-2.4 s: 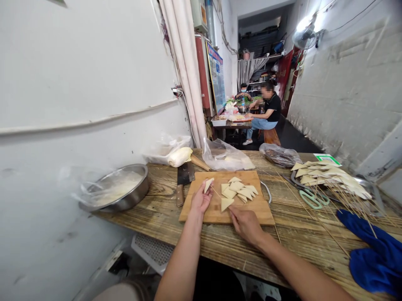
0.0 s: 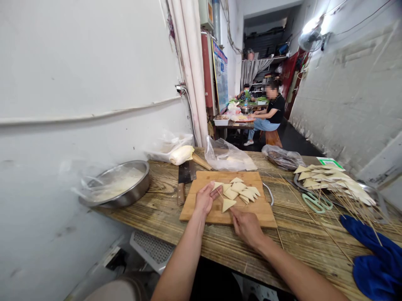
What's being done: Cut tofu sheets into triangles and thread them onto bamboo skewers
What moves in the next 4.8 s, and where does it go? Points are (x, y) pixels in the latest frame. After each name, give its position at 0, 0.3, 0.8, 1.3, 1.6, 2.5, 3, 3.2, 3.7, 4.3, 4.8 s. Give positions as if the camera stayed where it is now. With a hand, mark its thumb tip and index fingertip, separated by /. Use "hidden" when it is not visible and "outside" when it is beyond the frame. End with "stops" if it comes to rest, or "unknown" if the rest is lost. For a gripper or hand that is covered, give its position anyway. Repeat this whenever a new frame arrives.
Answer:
bamboo skewer with tofu triangle: (227, 203) (227, 203) (227, 202) (227, 202) (227, 198) (249, 189) (232, 198) (230, 200) (228, 202) (227, 203) (225, 207)
tofu triangle: (217, 186) (217, 185) (219, 186) (221, 187) (224, 188) (244, 184) (225, 189) (223, 191) (222, 193) (220, 195) (217, 199)
tofu triangle: hidden hidden hidden hidden hidden (231, 188) (210, 182) (208, 190) (211, 193) (208, 190) (206, 188)
left hand: (214, 184)/(215, 182) (214, 184)/(215, 183) (215, 185)/(216, 184) (217, 186)/(218, 185) (221, 187)/(224, 185) (231, 195)/(231, 195) (205, 182)/(209, 182) (207, 183)/(209, 182) (213, 190)/(208, 179) (208, 188)/(208, 184) (203, 185)/(206, 184)
right hand: (235, 216)/(229, 210) (234, 216)/(229, 209) (233, 216)/(229, 208) (233, 214)/(229, 205) (233, 211)/(230, 202) (253, 196)/(249, 190) (238, 209)/(233, 204) (236, 210)/(231, 207) (236, 211)/(231, 208) (236, 214)/(230, 210) (234, 217)/(227, 212)

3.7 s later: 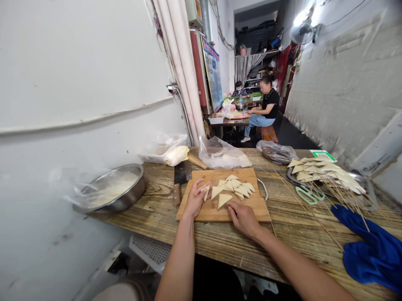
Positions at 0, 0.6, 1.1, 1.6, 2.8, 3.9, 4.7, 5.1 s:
tofu triangle: (206, 191) (202, 189) (201, 187) (201, 186) (204, 188) (208, 187) (210, 181) (212, 179)
left hand: (208, 189)/(202, 179) (202, 187)/(203, 183) (198, 184)/(200, 183) (198, 186)/(200, 183) (202, 187)/(204, 183) (207, 187)/(212, 185) (215, 187)/(220, 186) (219, 190)/(223, 189)

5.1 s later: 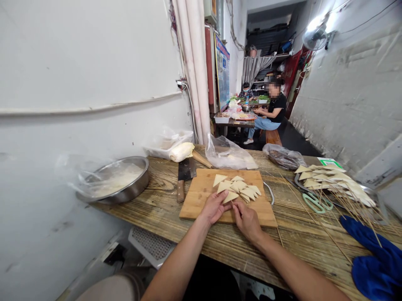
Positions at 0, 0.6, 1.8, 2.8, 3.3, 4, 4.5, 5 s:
bamboo skewer with tofu triangle: (230, 196) (228, 198) (225, 200) (325, 177) hidden hidden hidden hidden
tofu triangle: (219, 179) (217, 181) (212, 185) hidden hidden hidden hidden hidden
thin bamboo skewer: hidden hidden hidden hidden hidden (284, 183) (260, 182) (253, 182)
left hand: (226, 191)/(230, 190) (223, 188)/(226, 187) (208, 181)/(214, 180) (210, 187)/(208, 184) (210, 187)/(210, 183) (239, 195)/(242, 187) (232, 195)/(240, 186) (233, 192)/(237, 187)
right hand: (235, 208)/(231, 207) (234, 208)/(231, 209) (233, 210)/(230, 210) (311, 187)/(317, 185) (285, 198)/(289, 192) (285, 196)/(289, 191) (273, 196)/(270, 196) (264, 197)/(259, 199)

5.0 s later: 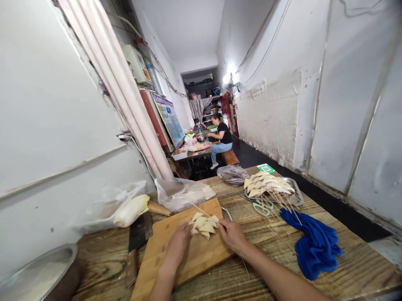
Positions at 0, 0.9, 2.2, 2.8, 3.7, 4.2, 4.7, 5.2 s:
thin bamboo skewer: (207, 214) (204, 220) (196, 238) (196, 239) (196, 237) stops
tofu triangle: (192, 224) (177, 221) (175, 224) (175, 224) (180, 223) stops
left hand: (192, 234)/(196, 226) (174, 224)/(174, 220) (173, 225)/(174, 224) (173, 225)/(175, 224) (178, 225)/(179, 225) (177, 223)/(180, 222) (178, 224)/(181, 224) (180, 224)/(183, 224)
right hand: (219, 225)/(217, 228) (215, 234)/(209, 226) (208, 250)/(200, 242) (209, 250)/(198, 242) (209, 249)/(199, 240) (207, 250)/(198, 240) (206, 249)/(200, 243) (203, 248)/(202, 246)

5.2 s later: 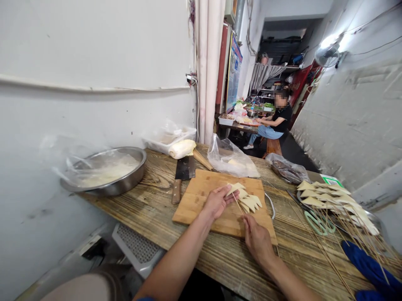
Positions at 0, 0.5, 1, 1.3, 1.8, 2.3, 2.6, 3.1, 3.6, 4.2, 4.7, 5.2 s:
thin bamboo skewer: (239, 205) (245, 206) (252, 202) (251, 204) (247, 207) (240, 211) (240, 211) (239, 211) (238, 211) (239, 211) stops
tofu triangle: (233, 189) (243, 200) (253, 204) (251, 206) (248, 208) (242, 214) stops
tofu triangle: hidden hidden (232, 195) (226, 191) (226, 183) (220, 184) (221, 185) (221, 185) (223, 186) (228, 187) (230, 187) (234, 190)
left hand: (231, 187)/(232, 188) (242, 196)/(243, 198) (233, 189)/(231, 186) (229, 192)/(227, 190) (227, 185)/(225, 180) (219, 184)/(220, 183) (220, 184)/(221, 184) (219, 184)/(220, 184) (222, 185)/(222, 185) (226, 187)/(227, 187) (227, 186)/(228, 186) (231, 189)/(233, 189)
right hand: (247, 222)/(242, 218) (248, 220)/(242, 215) (254, 215)/(248, 213) (253, 217)/(247, 216) (251, 219)/(245, 219) (248, 225)/(240, 224) (246, 225)/(240, 225) (245, 224)/(239, 224) (245, 224)/(240, 224) (246, 223)/(240, 223) stops

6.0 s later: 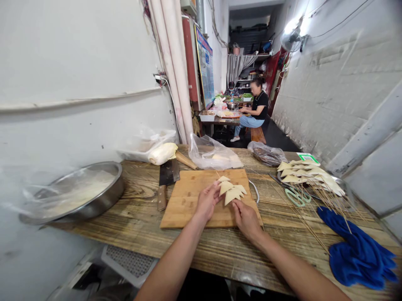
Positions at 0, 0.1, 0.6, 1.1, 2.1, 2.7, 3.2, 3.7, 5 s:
thin bamboo skewer: (231, 195) (234, 194) (236, 193) (229, 201) (225, 204) stops
tofu triangle: (231, 196) (234, 194) (237, 194) (229, 202) stops
tofu triangle: (225, 186) (228, 186) (231, 186) (222, 194) (219, 198) stops
tofu triangle: (217, 190) (217, 190) (217, 192) (206, 181) (205, 181) (204, 181) (205, 182) (208, 183) (214, 187)
left hand: (217, 184)/(220, 181) (214, 184)/(212, 179) (222, 195)/(221, 190) (205, 181)/(205, 176) (200, 181)/(203, 178) (200, 181)/(203, 178) (201, 181)/(204, 178) (205, 183)/(207, 180) (212, 185)/(216, 183)
right hand: (235, 204)/(229, 205) (237, 202)/(232, 202) (241, 202)/(235, 202) (235, 210)/(230, 210) (233, 212)/(229, 216) (233, 212)/(228, 215) (233, 212)/(228, 215) (233, 212)/(228, 215) (233, 212)/(226, 212)

